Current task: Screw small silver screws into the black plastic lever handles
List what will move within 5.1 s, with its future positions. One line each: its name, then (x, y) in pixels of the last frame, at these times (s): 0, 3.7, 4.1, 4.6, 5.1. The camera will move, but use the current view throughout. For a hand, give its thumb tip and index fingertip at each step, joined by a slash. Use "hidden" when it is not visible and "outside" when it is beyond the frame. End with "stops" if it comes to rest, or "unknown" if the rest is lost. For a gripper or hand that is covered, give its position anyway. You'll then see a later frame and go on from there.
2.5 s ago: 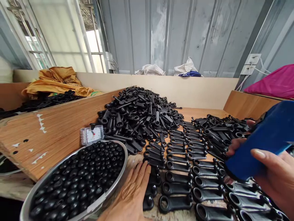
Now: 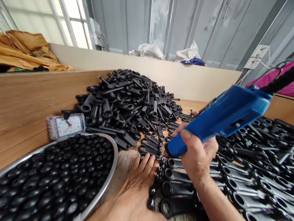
blue electric screwdriver: (215, 120) outside (255, 119) (219, 118) (211, 116)
left hand: (161, 206)/(158, 162) outside/(149, 173) outside/(152, 160) (153, 174)/(158, 162) (155, 175)/(159, 164)
right hand: (181, 127)/(182, 134) (244, 137)/(235, 143) (216, 128)/(209, 130) (192, 125)/(186, 128) (186, 124)/(186, 120)

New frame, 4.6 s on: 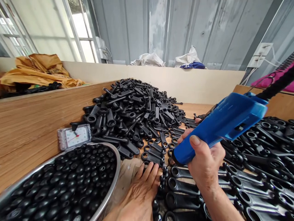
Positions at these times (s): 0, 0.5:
blue electric screwdriver: (218, 126) (209, 124)
right hand: (190, 135)/(185, 137) (184, 134)/(185, 129)

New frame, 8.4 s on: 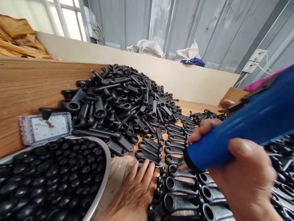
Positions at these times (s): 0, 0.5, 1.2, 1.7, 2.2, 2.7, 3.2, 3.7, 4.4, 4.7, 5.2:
blue electric screwdriver: (246, 128) (221, 119) (217, 119) (218, 120) (212, 122) (226, 127) (217, 126) (215, 127) (205, 148) (220, 146) (211, 140)
left hand: (157, 188)/(158, 172) (157, 203)/(161, 175) (155, 201)/(161, 175) (155, 201)/(162, 174) (158, 198)/(160, 174) (158, 187)/(159, 173) stops
right hand: (221, 137)/(221, 103) (191, 129)/(199, 111) (185, 132)/(194, 112) (183, 134)/(193, 113) (171, 140)/(184, 122) (191, 139)/(200, 117) (189, 139)/(192, 116) (185, 143)/(190, 118) (165, 166)/(179, 135) (200, 154)/(198, 124) (193, 152)/(189, 126)

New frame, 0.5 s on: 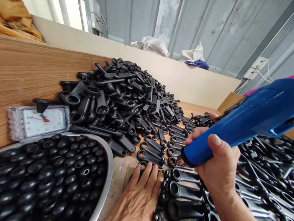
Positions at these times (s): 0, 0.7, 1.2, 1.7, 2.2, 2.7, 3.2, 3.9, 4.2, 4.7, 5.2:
blue electric screwdriver: (243, 125) (239, 124) (239, 125) (233, 127) (250, 134) (239, 132) (238, 133) (229, 156) (250, 156) (239, 148) (236, 150)
left hand: (158, 208)/(163, 178) (157, 206)/(163, 178) (157, 206)/(164, 177) (160, 203)/(162, 177) (161, 192)/(161, 176) stops
right hand: (209, 133)/(213, 114) (203, 136)/(207, 115) (199, 138)/(205, 115) (184, 144)/(196, 125) (210, 145)/(215, 120) (208, 145)/(206, 119) (204, 148)/(203, 121) (182, 173)/(193, 138) (230, 163)/(217, 128) (219, 160)/(206, 130) (208, 170)/(203, 129)

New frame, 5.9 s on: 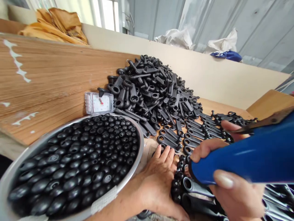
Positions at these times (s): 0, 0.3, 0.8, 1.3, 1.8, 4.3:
blue electric screwdriver: (250, 155) (262, 146) (251, 146) (246, 158) (253, 161) hidden
right hand: (224, 170)/(230, 123) (257, 155)/(233, 119) (240, 162)/(223, 121) (231, 182)/(222, 128) (244, 192)/(224, 131) unknown

